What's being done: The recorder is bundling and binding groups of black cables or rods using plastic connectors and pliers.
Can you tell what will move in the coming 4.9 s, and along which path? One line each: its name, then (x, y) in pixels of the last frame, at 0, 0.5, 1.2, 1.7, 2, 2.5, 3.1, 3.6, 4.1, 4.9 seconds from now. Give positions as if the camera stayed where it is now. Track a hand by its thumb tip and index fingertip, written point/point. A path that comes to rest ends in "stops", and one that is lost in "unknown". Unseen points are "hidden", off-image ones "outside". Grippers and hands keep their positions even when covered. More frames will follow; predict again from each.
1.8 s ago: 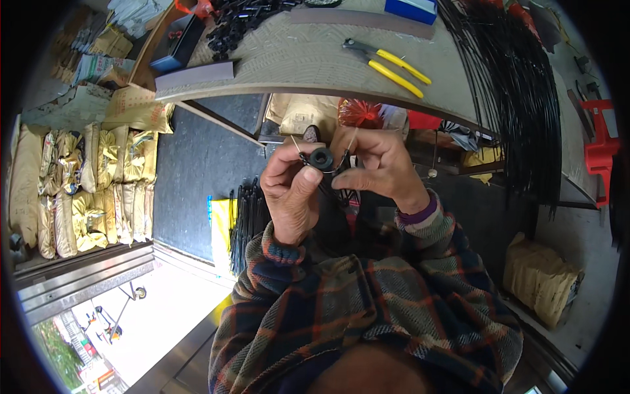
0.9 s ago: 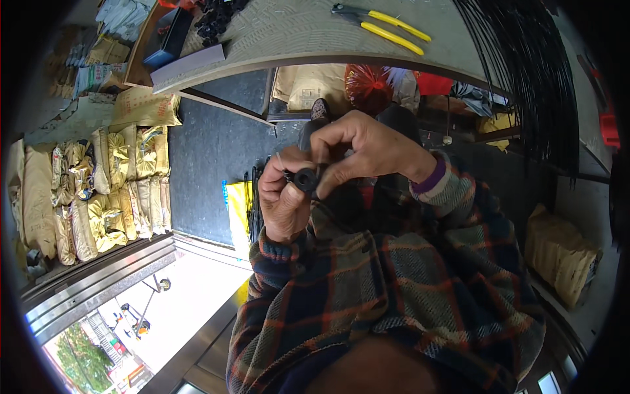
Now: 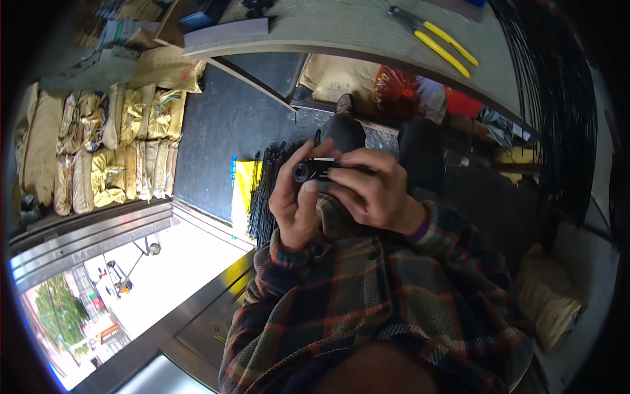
black rod assembly with round plastic hub: (307, 171) (336, 190) (317, 168) (320, 159) (322, 165) (347, 205) (362, 213) (351, 206) (346, 187) (345, 153)
yellow-handled pliers: (431, 37) (431, 37) (418, 29) (394, 124) (398, 143) (413, 202) (423, 222) (417, 200) (401, 179) outside
left hand: (315, 180)/(309, 144) (358, 202)/(352, 173) (294, 179)/(345, 148) (302, 169)/(345, 163) (317, 179)/(349, 151) (371, 240)/(373, 185) (374, 252)/(395, 204) (372, 251)/(387, 194) (359, 211)/(364, 163) (337, 154)/(365, 138)
right hand: (339, 181)/(336, 168) (352, 182)/(340, 171) (425, 39)/(441, 37) (393, 116)/(370, 94) (403, 138)/(384, 124) (436, 226)/(429, 191) (446, 260)/(426, 213) (441, 220)/(431, 193) (414, 183)/(416, 166) outside

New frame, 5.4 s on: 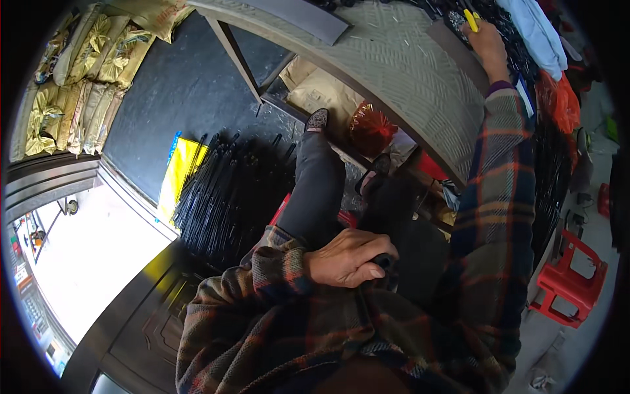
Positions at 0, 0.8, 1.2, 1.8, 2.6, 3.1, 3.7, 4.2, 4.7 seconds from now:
black rod assembly with round plastic hub: (382, 263) (393, 275) (366, 259) (402, 307) (406, 296) (392, 279) (388, 278) (366, 280) (377, 285)
yellow-handled pliers: (471, 19) (472, 17) (473, 13) (490, 286) (443, 272) (458, 283) (451, 293) (426, 278) (437, 279)
left hand: (378, 279)/(390, 256) (388, 292)/(399, 269) (367, 285)/(392, 259) (394, 324)/(415, 288) (409, 306)/(417, 271) (391, 294)/(400, 259) (381, 286)/(394, 261) (359, 306)/(380, 255) (375, 312)/(396, 253)
right hand: (464, 24)/(473, 22) (461, 22)/(469, 22) (481, 14)/(491, 20) (427, 312)/(424, 296) (426, 275)/(448, 275) (414, 298)/(431, 295) (406, 299)/(413, 297) (437, 276)/(438, 270) (457, 272)/(463, 257)

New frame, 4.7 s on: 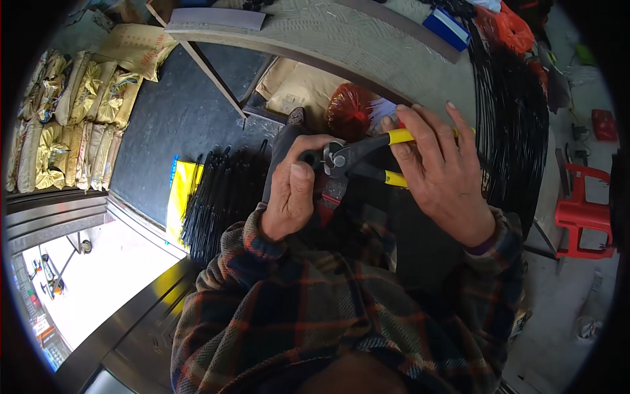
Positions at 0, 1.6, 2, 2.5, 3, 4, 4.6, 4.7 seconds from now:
black rod assembly with round plastic hub: (310, 161) (158, 195) hidden hidden hidden hidden hidden hidden
yellow-handled pliers: (384, 158) (424, 62) stops
bundle of thin black hinged rods: hidden hidden hidden hidden hidden (524, 89) (525, 68) (530, 74)
left hand: (299, 166)/(334, 144) (55, 248)/(62, 246) (215, 153)/(210, 138) (251, 154)/(242, 140) (260, 174)/(258, 162) (409, 186)/(414, 175) (533, 51)/(540, 67) (536, 52)/(544, 69)
right hand: (409, 151)/(401, 128) (420, 72)/(427, 59) (476, 101)/(483, 82) (497, 109)/(510, 99) (486, 107)/(494, 97) (527, 97)/(530, 95) (526, 126)/(564, 116) (524, 129)/(556, 117)

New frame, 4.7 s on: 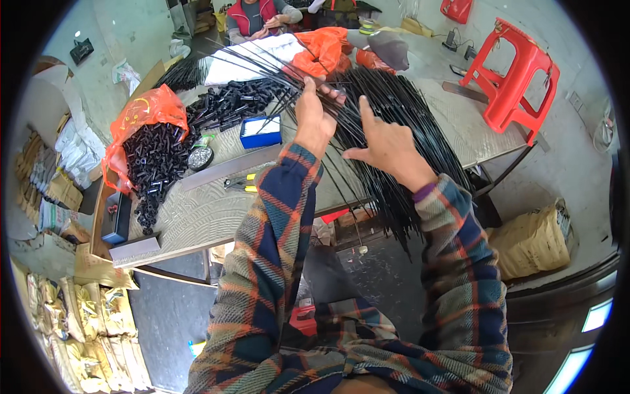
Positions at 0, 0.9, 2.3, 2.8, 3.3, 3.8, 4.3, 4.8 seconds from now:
bundle of thin black hinged rods: (320, 100) (275, 104) (210, 211) (198, 190) (138, 225) (189, 204) (206, 209) (229, 205)
left hand: (306, 77)/(323, 80) (288, 74)/(292, 85) (169, 146)/(178, 133) (116, 130)/(125, 120) (95, 165)/(100, 148) (160, 153)/(176, 160) (185, 165)/(193, 150) (215, 177)/(229, 153)
right hand: (354, 149)/(369, 99) (279, 142)/(286, 128) (258, 255)/(241, 254) (358, 277)/(354, 286) (364, 239)/(355, 250) (278, 267)/(269, 272) (247, 224)/(240, 220) (239, 213)/(236, 206)

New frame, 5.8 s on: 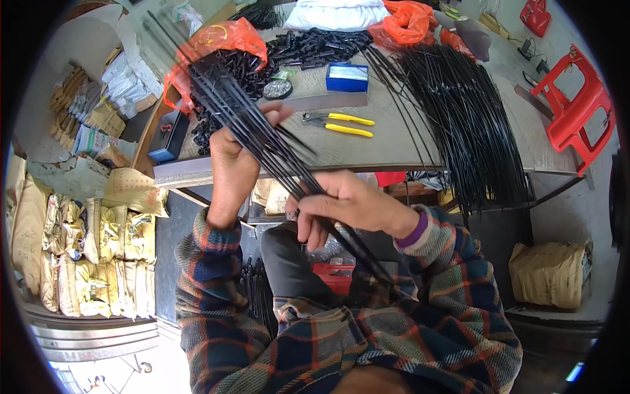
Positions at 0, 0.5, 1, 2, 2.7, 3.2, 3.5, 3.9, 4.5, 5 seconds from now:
bundle of thin black hinged rods: (281, 163) (285, 135) (282, 173) (296, 144) (295, 151) (297, 153) stops
left hand: (276, 119)/(279, 107) (289, 108)/(295, 97) (282, 209)/(287, 152) (307, 182)/(308, 145) (304, 169)/(305, 134) (310, 179)/(305, 137) (302, 169)/(304, 135) (288, 162)/(304, 134) (303, 168)/(306, 132) (296, 171)/(310, 134)
right hand: (300, 198)/(296, 209) (307, 190)/(298, 191) (296, 217)/(290, 220) (405, 82)/(409, 79) (322, 80)/(319, 78) (320, 93)/(314, 91) (319, 91)/(313, 89) (319, 90)/(315, 89) (310, 91)/(308, 85) (309, 89)/(307, 88)

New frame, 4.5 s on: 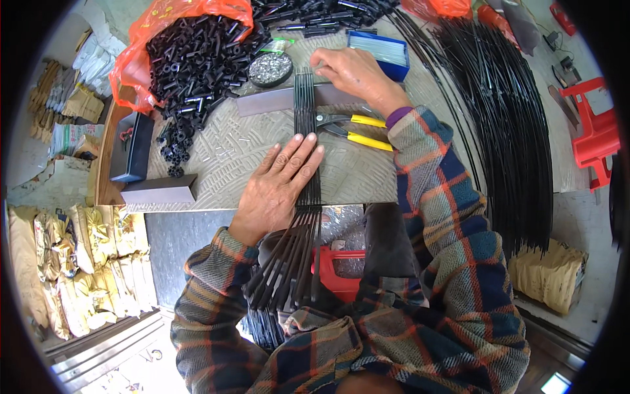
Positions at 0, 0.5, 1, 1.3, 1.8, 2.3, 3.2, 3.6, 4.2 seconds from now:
bundle of thin black hinged rods: (309, 182) (309, 181) (308, 196) (307, 195) (307, 200) stops
thin silver wire: (306, 72) (302, 71) (307, 76) (310, 78) (314, 83) (314, 83) (313, 83) stops
left hand: (316, 198)/(320, 146) (305, 199)/(326, 150) (325, 227)/(320, 165) stops
right hand: (322, 71)/(318, 63) (320, 69)/(316, 67) (383, 43)/(385, 42) (382, 39)/(382, 38) (334, 78)/(328, 77) (336, 78)/(327, 76) (334, 77)/(329, 76) (325, 79)/(321, 78) (331, 76)/(331, 73)

